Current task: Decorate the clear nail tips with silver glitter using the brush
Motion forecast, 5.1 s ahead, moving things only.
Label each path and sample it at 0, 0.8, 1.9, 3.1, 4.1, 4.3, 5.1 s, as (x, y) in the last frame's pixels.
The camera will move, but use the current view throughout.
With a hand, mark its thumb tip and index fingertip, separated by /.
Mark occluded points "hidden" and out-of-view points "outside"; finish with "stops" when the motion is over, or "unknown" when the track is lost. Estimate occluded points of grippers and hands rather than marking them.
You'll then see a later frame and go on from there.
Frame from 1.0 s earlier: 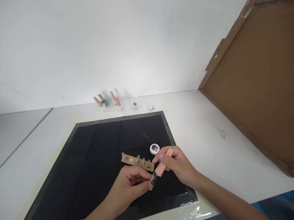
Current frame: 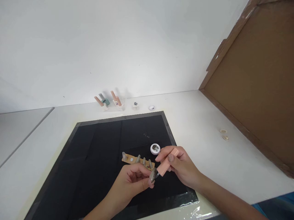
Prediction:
peach-handled nail polish brush: (166, 164) (167, 164) (169, 152) (160, 154) (161, 157) stops
glittery clear nail tip: (153, 175) (151, 173) (152, 171) (150, 169) (149, 172) stops
left hand: (156, 180)/(153, 182) (150, 175)/(151, 175) (150, 174)/(152, 173) (151, 174)/(151, 172) (147, 173)/(151, 175) stops
right hand: (167, 155)/(157, 163) (168, 154)/(159, 165) (168, 142)/(160, 152) (151, 175)/(148, 163) (151, 177)/(148, 167) stops

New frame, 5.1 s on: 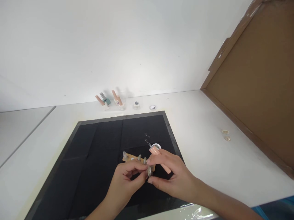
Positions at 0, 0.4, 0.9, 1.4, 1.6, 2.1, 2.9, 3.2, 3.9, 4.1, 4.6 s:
peach-handled nail polish brush: (160, 158) (164, 153) (170, 161) (166, 162) (166, 160) (166, 162) (166, 157) (166, 161) (165, 159) (167, 157) (167, 160)
glittery clear nail tip: (149, 171) (149, 168) (151, 170) (153, 173) (153, 174) (153, 173) (153, 174) (153, 174) (153, 175) (152, 175) (152, 179)
left hand: (148, 172)/(150, 173) (149, 171)/(149, 172) (145, 169)/(151, 171) (146, 171)/(152, 173) (146, 171)/(152, 174) (146, 171)/(152, 174) (146, 172)/(153, 175) (146, 172)/(153, 174) (146, 172)/(153, 175) (147, 172)/(153, 175) (149, 176)/(152, 181)
right hand: (152, 177)/(147, 167) (155, 174)/(152, 157) (167, 164)/(164, 171) (162, 167)/(164, 173) (161, 164)/(162, 170) (161, 167)/(162, 172) (163, 160)/(162, 167) (163, 165)/(162, 171) (162, 163)/(160, 169) (167, 159)/(162, 163) (168, 163)/(161, 166)

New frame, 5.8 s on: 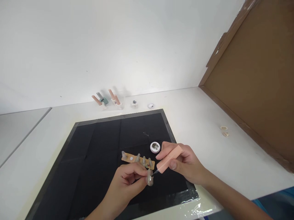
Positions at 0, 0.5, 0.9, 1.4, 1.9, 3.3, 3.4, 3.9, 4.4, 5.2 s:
peach-handled nail polish brush: (167, 161) (166, 155) (166, 160) (167, 164) (165, 159) (166, 158) (166, 158) (165, 158) (166, 159) (165, 160)
glittery clear nail tip: (150, 178) (150, 179) (150, 180) (150, 178) (150, 180) (149, 171) (150, 170) (152, 172) (151, 172) (153, 176)
left hand: (149, 177)/(149, 181) (149, 179)/(148, 182) (149, 179)/(149, 183) (150, 178)/(149, 183) (149, 179)/(148, 184) (151, 175)/(150, 176) (150, 175)/(151, 176) (152, 183)/(152, 176) (152, 185)/(153, 176) (151, 183)/(154, 177)
right hand: (169, 164)/(162, 167) (167, 156)/(162, 162) (167, 162)/(161, 165) (169, 167)/(162, 170) (166, 160)/(159, 162) (168, 160)/(158, 162) (168, 159)/(158, 161) (166, 160)/(159, 161) (168, 160)/(160, 162) (167, 162)/(160, 165)

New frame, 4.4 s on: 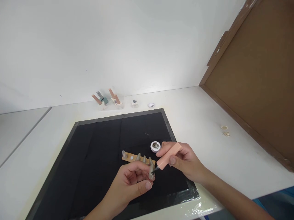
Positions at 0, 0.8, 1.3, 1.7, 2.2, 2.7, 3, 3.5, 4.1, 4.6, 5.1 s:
peach-handled nail polish brush: (166, 158) (166, 160) (169, 155) (167, 161) (168, 156) (162, 159) (160, 159) (162, 158) (163, 157) (163, 156) (163, 154)
left hand: (152, 184)/(153, 175) (152, 183)/(154, 177) (151, 181)/(153, 177) (150, 180)/(152, 176) (152, 181)/(153, 177) (154, 183)/(153, 181) (156, 181)/(151, 184) (155, 179)/(153, 178) (152, 177)/(152, 175) (150, 175)/(150, 163) (147, 175)/(147, 158)
right hand: (168, 159)/(160, 161) (167, 161)/(161, 164) (172, 155)/(161, 155) (170, 164)/(161, 166) (172, 156)/(163, 159) (155, 186)/(150, 167) (152, 184)/(149, 169) (153, 177)/(151, 167) (154, 174)/(153, 166) (155, 174)/(153, 166) (155, 173)/(153, 162)

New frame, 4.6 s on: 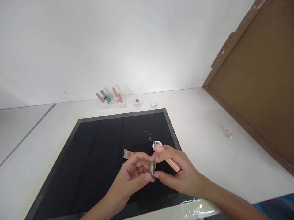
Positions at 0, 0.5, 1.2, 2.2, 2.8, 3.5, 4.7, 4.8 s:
peach-handled nail polish brush: (165, 156) (165, 154) (182, 134) (169, 158) (183, 162) (188, 168) (217, 192) (222, 202)
glittery clear nail tip: (152, 168) (152, 168) (169, 158) (169, 158) (169, 158) (169, 158) (184, 182) (186, 186)
small metal nail tip stand: hidden hidden (165, 165) (166, 170) (171, 169) (177, 173) (179, 173) (179, 173)
left hand: (152, 174)/(152, 162) (150, 174)/(149, 157) (145, 161)/(143, 155) (137, 162)/(142, 159) (150, 189)/(157, 185) (172, 195)/(179, 191) (185, 182)/(182, 193) (187, 185)/(184, 196)
right hand: (157, 173)/(156, 165) (157, 172)/(156, 161) (172, 140)/(173, 135) (171, 163)/(167, 168) (182, 171)/(180, 177) (188, 180)/(186, 187) (196, 184)/(202, 203) (200, 193)/(206, 211)

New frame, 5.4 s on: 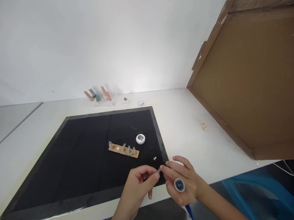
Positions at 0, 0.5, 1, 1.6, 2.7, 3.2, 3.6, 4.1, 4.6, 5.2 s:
peach-handled nail polish brush: (180, 185) (172, 141) (164, 141) (164, 141) (169, 126) (157, 142) (156, 144) (156, 144) (157, 144) (159, 140)
glittery clear nail tip: (159, 170) (155, 158) stops
left hand: (163, 173)/(160, 178) (151, 163)/(152, 160) (153, 161)/(153, 159) (153, 160)/(154, 159) (153, 161)/(153, 160) (151, 161)/(153, 160) (151, 160)/(153, 160) (150, 160)/(155, 163) (152, 160)/(155, 166) (151, 160)/(155, 166)
right hand: (169, 178)/(173, 192) (164, 150)/(165, 152) (159, 153)/(162, 152) (159, 153)/(162, 152) (173, 123)/(163, 129) (150, 135)/(156, 143) (149, 139)/(156, 145) (149, 138)/(155, 145) (150, 138)/(156, 144) (153, 134)/(158, 141)

